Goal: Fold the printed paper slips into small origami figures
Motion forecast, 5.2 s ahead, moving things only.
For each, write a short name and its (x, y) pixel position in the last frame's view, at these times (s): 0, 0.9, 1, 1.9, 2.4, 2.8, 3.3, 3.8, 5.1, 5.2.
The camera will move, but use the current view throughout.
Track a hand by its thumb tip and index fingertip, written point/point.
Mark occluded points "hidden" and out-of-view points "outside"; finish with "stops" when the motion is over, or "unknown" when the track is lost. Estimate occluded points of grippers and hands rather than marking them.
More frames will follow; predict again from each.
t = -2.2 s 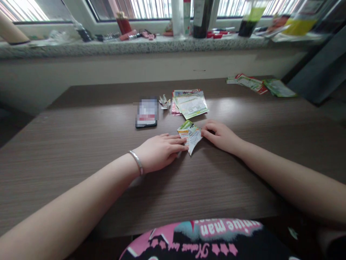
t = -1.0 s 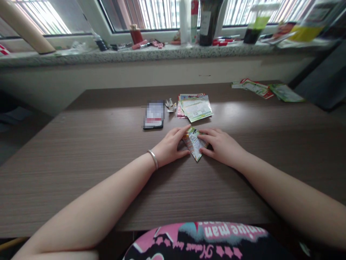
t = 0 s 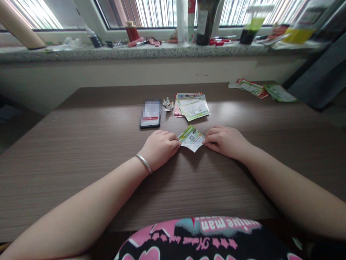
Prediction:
green and white printed paper slip, partly folded: (191, 138) (191, 135) (191, 135) (192, 140) (192, 139) (192, 138) (192, 137) (191, 137) (191, 145) (190, 145)
left hand: (181, 146)/(179, 147) (181, 139)/(179, 135) (180, 138)/(181, 130) (187, 157)/(195, 149) (187, 157)/(196, 151) (188, 156)/(197, 151) (188, 155)/(196, 150) (187, 155)/(195, 150) (192, 158)/(194, 125) (191, 155)/(193, 124)
right hand: (205, 144)/(205, 146) (202, 138)/(205, 138) (203, 137)/(205, 137) (203, 145)/(199, 143) (203, 144)/(200, 143) (201, 139)/(200, 138) (202, 137)/(202, 138) (201, 135)/(201, 136) (197, 140)/(204, 138) (196, 141)/(203, 139)

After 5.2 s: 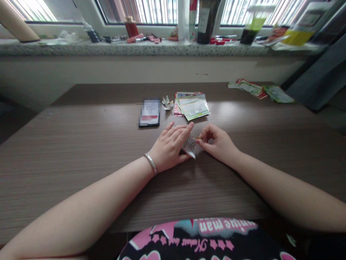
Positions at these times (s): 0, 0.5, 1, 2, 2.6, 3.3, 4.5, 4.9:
green and white printed paper slip, partly folded: (190, 145) (188, 145) (185, 140) (191, 140) (193, 140) (189, 140) (184, 144) (191, 140)
left hand: (191, 155)/(194, 124) (187, 149)/(193, 129) (191, 145)/(188, 140) (191, 142)/(193, 140) (190, 140)/(199, 137) (189, 138)/(188, 139) (194, 144)/(192, 144) (191, 141)/(189, 141)
right hand: (196, 141)/(203, 139) (195, 142)/(197, 137) (195, 144)/(194, 140) (195, 143)/(196, 143) (196, 142)/(200, 144) (196, 143)/(197, 146) (195, 145)/(199, 147) (195, 144)/(195, 143)

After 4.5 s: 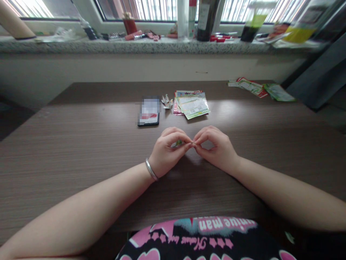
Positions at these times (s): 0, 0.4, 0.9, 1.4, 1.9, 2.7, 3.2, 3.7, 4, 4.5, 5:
green and white printed paper slip, partly folded: (184, 144) (190, 140) (192, 137) (192, 138) (192, 137) (193, 135) stops
left hand: (194, 144)/(192, 144) (190, 142)/(189, 141) (187, 140)/(185, 142) (188, 141)/(187, 143) (191, 144)/(189, 146) (190, 144)/(191, 145) stops
right hand: (194, 145)/(198, 147) (195, 144)/(194, 143) (198, 140)/(198, 141) (198, 140)/(200, 141) (198, 142)/(198, 143) (196, 145)/(195, 146) (196, 144)/(193, 145) (197, 142)/(195, 145) stops

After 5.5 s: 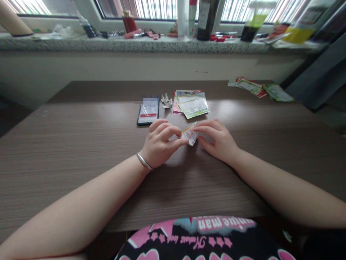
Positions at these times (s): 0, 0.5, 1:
left hand: (184, 140)/(188, 143) (186, 145)/(188, 145) (184, 144)/(188, 136)
right hand: (199, 137)/(193, 132) (199, 135)/(194, 132) (198, 141)/(198, 141)

